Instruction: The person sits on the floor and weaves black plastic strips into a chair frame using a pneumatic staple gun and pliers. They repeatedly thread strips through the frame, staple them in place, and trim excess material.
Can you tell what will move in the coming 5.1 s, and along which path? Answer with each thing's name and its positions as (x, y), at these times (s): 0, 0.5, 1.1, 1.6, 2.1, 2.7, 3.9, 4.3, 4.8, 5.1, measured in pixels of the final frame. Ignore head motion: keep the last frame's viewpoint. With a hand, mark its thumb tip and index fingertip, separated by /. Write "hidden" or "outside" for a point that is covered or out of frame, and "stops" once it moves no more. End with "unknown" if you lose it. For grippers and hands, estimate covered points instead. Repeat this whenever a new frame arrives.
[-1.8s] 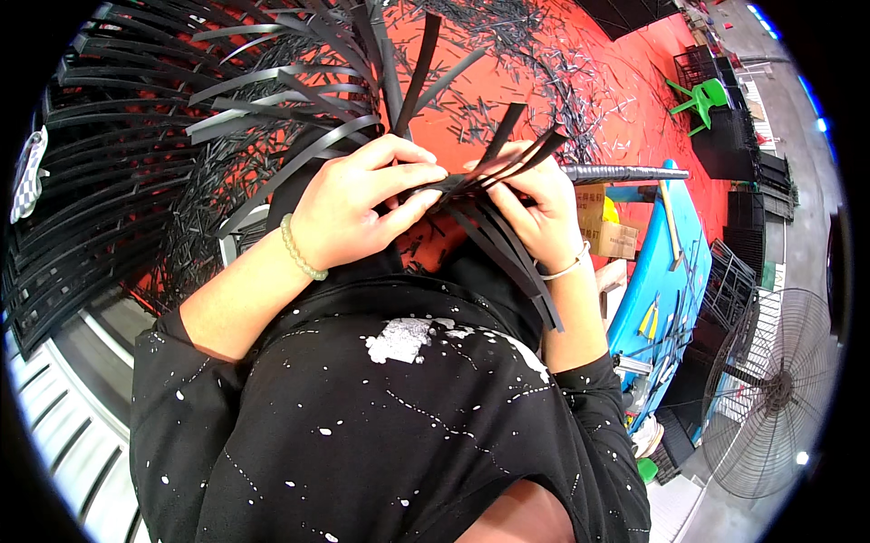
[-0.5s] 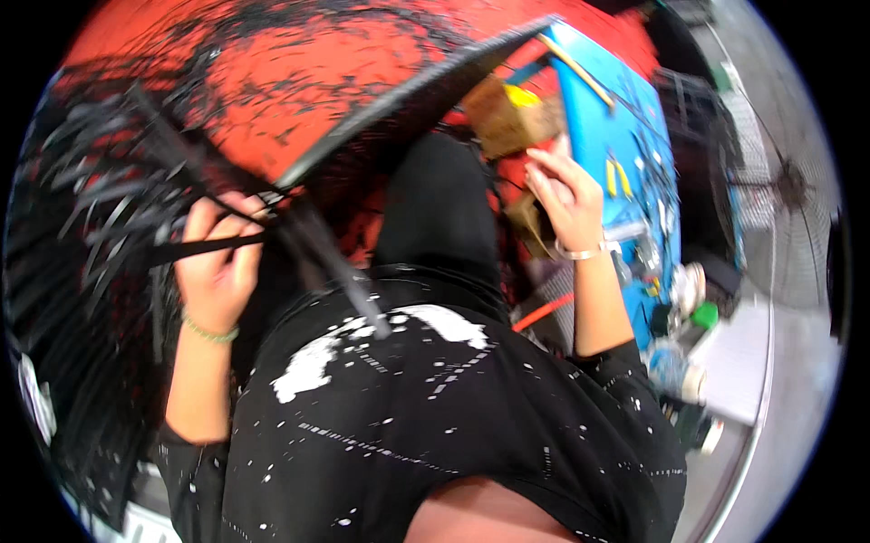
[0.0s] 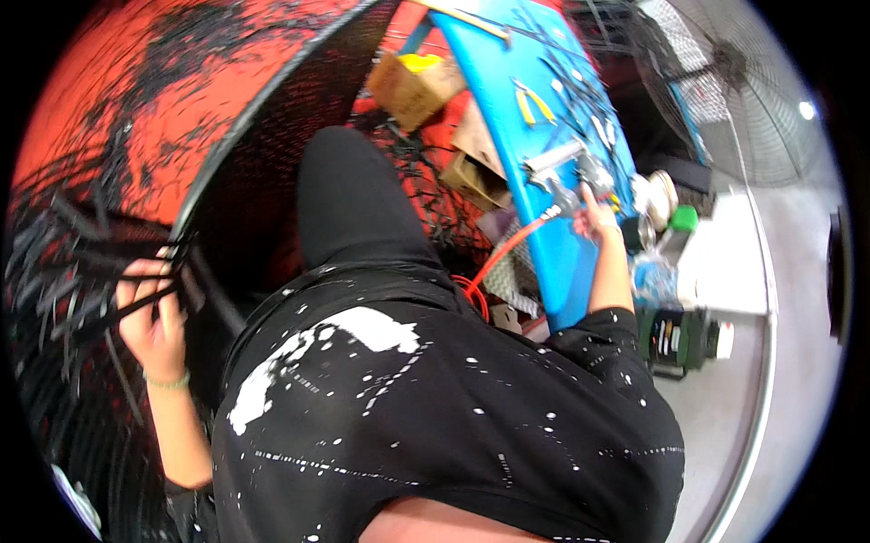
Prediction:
black woven chair frame: (252, 156) (206, 215) (193, 233) (194, 250) (187, 261) hidden (218, 204) (229, 197) (232, 185) (226, 184)
grey pneumatic staple gun: (571, 174) (575, 164) (592, 141) (260, 68) (168, 243) (139, 304) hidden (536, 175) (544, 183) (542, 186)
left hand: (163, 283)/(167, 274) (181, 284)/(176, 269) (187, 278)/(179, 262) (202, 284)/(193, 266) (207, 281)/(196, 264) unknown
right hand: (581, 183)/(577, 214) (595, 158)/(582, 170) (610, 129)/(605, 137) (389, 78)/(373, 55) (343, 145)/(292, 139) (300, 150)/(278, 154) unknown

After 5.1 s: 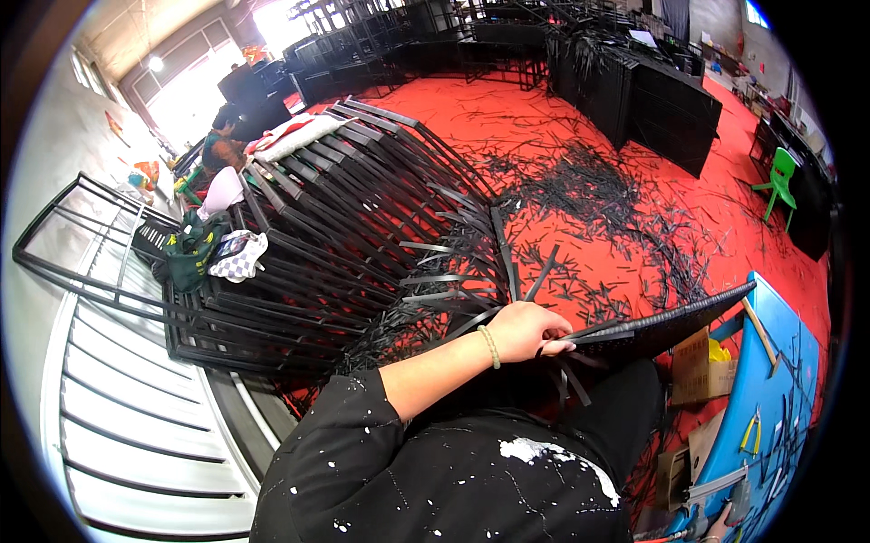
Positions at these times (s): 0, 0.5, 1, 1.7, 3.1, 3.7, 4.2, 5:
black woven chair frame: (612, 342) (648, 343) (603, 355) (598, 344) (613, 350) (643, 348) (638, 351) (624, 360)
yellow-handled pliers: (753, 429) (753, 429) (753, 429) (616, 395) (610, 389) (593, 382) (755, 395) (767, 437)
left hand: (564, 345)/(566, 332) (539, 348)/(550, 333) (552, 360)/(559, 339) (561, 359)/(568, 340) (580, 344)/(574, 337) (577, 368)/(578, 359) (581, 365)/(584, 350) (587, 380)/(583, 350)
right hand: (727, 513)/(724, 520) (751, 476)/(749, 491) (753, 438)/(768, 456) (605, 425)/(639, 384) (600, 418)/(625, 390) (584, 425)/(585, 368) (751, 393)/(753, 389) (763, 385)/(785, 373)

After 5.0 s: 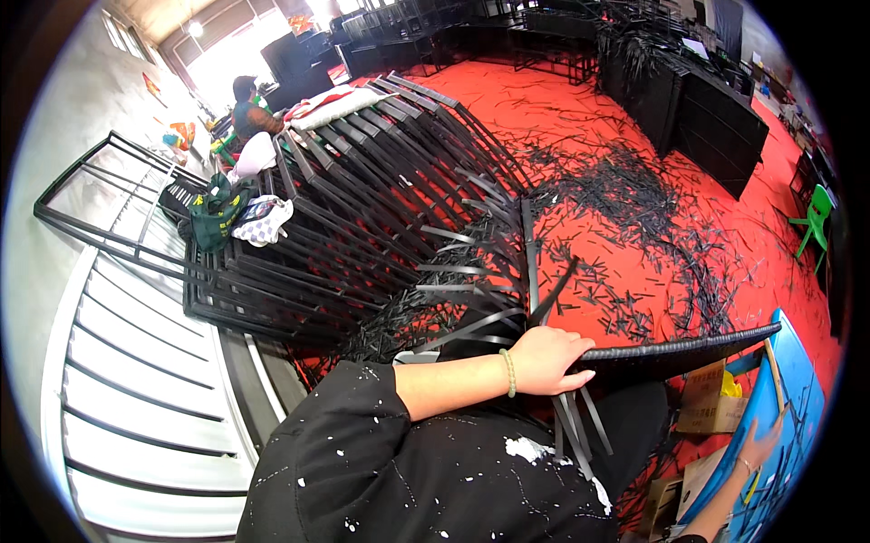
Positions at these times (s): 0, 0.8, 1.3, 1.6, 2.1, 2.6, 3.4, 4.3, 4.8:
black woven chair frame: (625, 364) (610, 377) (596, 346) (594, 341) (588, 336) (583, 332) (597, 329) (591, 333) (593, 341)
left hand: (586, 377)/(587, 347) (577, 391)/(575, 375) (556, 366)/(561, 346) (543, 370)/(560, 353) (531, 369)/(548, 353) (526, 370)/(539, 364) (572, 355)/(572, 368) (573, 319)/(586, 342) (553, 304)/(575, 313)
right hand: (760, 422)/(783, 416) (686, 405)/(697, 389) (654, 400)/(671, 382) (635, 396)/(657, 364) (549, 376)/(567, 348) (554, 368)/(567, 351) (563, 365)/(568, 359) (551, 367)/(569, 343) (561, 345)/(560, 332)

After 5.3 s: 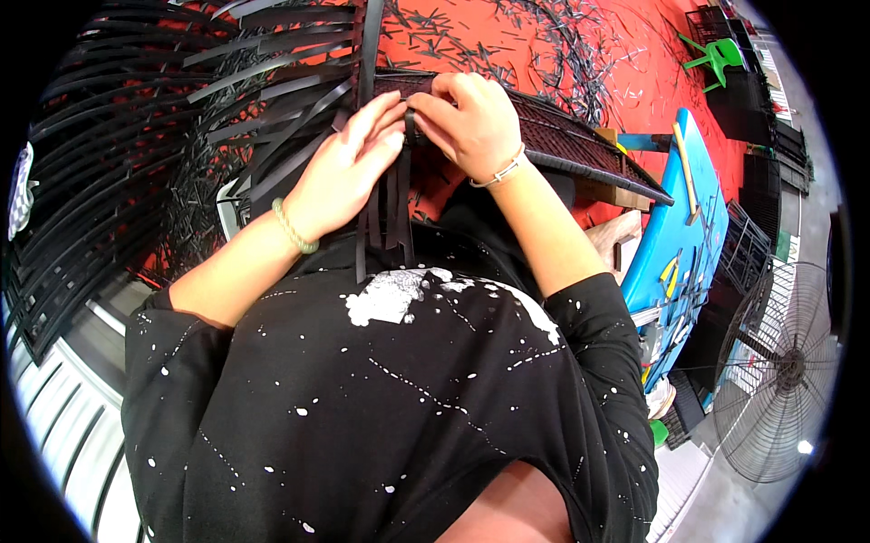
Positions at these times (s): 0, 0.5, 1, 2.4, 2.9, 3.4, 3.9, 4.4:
black woven chair frame: (469, 115) (456, 124) (456, 127) (477, 107) (473, 107) (479, 100) (484, 104) (476, 104)
left hand: (398, 136)/(404, 99) (393, 218)/(404, 193) (395, 217)/(402, 195) (392, 185)/(393, 174) (387, 201)/(406, 171) (398, 154)/(406, 157) (402, 102)/(405, 113) (404, 137)/(402, 123)
right hand: (421, 120)/(415, 102) (427, 93)/(429, 81) (421, 86)/(417, 79) (418, 160)/(409, 128) (411, 150)/(411, 127) (410, 144)/(411, 123) (401, 150)/(411, 127) (401, 146)/(411, 127)

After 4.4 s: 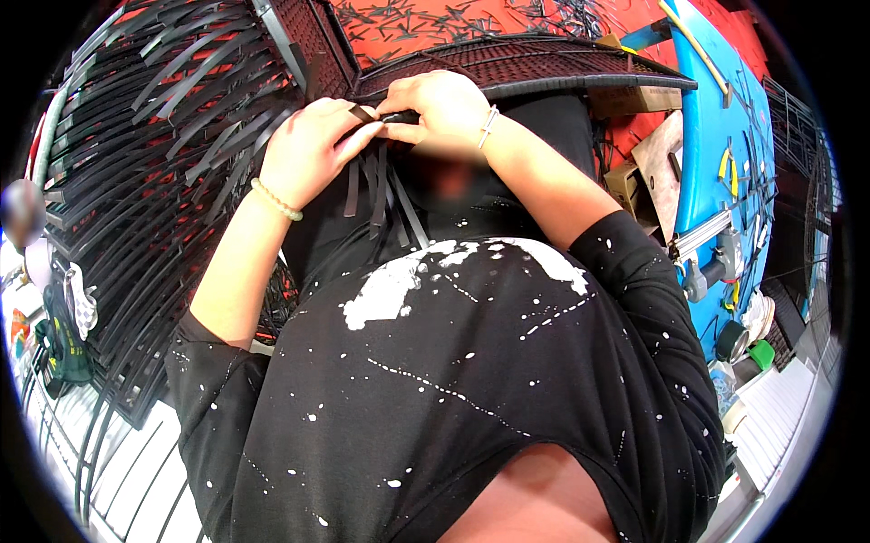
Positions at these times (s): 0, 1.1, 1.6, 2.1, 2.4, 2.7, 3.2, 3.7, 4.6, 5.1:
black woven chair frame: (428, 65) (439, 17) (422, 24) (396, 35) (394, 34) (394, 26) (410, 4) (417, 4) (424, 4) outside
grey pneumatic staple gun: (708, 252) (708, 252) (705, 250) (715, 250) (727, 202) (560, 57) (423, 81) (425, 110) stops
left hand: (372, 126)/(366, 115) (284, 27)/(290, 27) (280, 30)/(289, 32) (324, 14)/(324, 24) (329, 8)/(329, 20) (331, 15)/(334, 22) (318, 16)/(327, 29) (324, 8)/(315, 36) (310, 18)/(302, 40) (309, 10)/(305, 34)
right hand: (379, 135)/(385, 114) (658, 154)/(678, 140) (724, 264)/(707, 269) (733, 247)/(723, 246) (725, 203)/(723, 196) (577, 102)/(577, 62) (458, 115)/(449, 55) (466, 134)/(447, 76) (464, 126)/(445, 81) (465, 127)/(445, 80)

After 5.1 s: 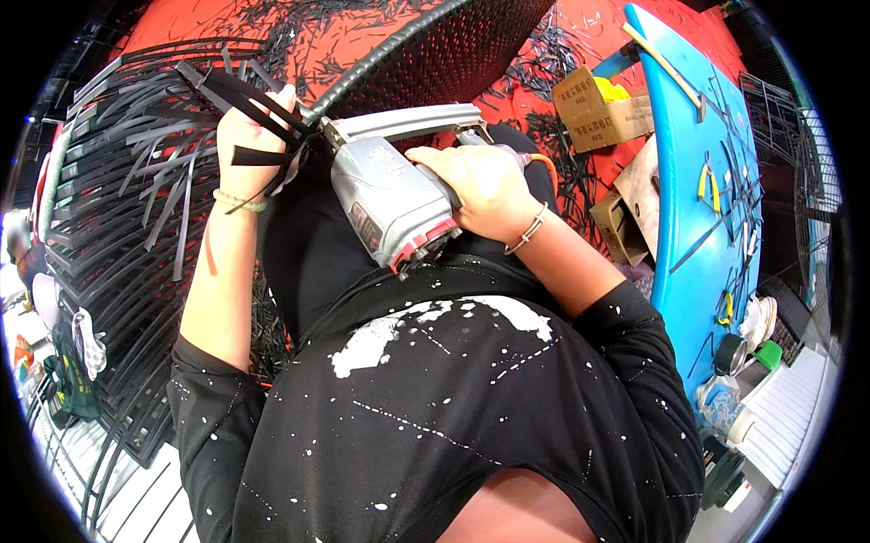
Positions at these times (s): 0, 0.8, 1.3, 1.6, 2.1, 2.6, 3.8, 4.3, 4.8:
black woven chair frame: (401, 71) (402, 74) (397, 66) (399, 90) (433, 86) (428, 127) (395, 144) (378, 148) (379, 150)
grey pneumatic staple gun: (394, 190) (395, 192) (445, 178) (684, 169) (693, 270) (698, 261) hidden hidden hidden
yellow-handled pliers: (708, 182) (708, 182) (708, 182) (708, 182) (708, 182) (708, 182) (646, 64) (418, 124) (411, 130)
left hand: (293, 91)/(292, 112) (292, 98)/(296, 101) (290, 95)/(291, 105) (326, 119)/(307, 107) (335, 141)/(308, 133) (320, 177)/(309, 157) (373, 196)/(356, 148) (375, 187)/(351, 148) (369, 185)/(356, 141)
right hand: (439, 192)/(415, 153) (440, 190)/(413, 153) (477, 195)/(472, 142) (668, 183)/(674, 167) (709, 265)/(702, 267) (721, 265)/(704, 282) (667, 119)/(682, 82) (492, 119)/(436, 69) (489, 119)/(435, 81)

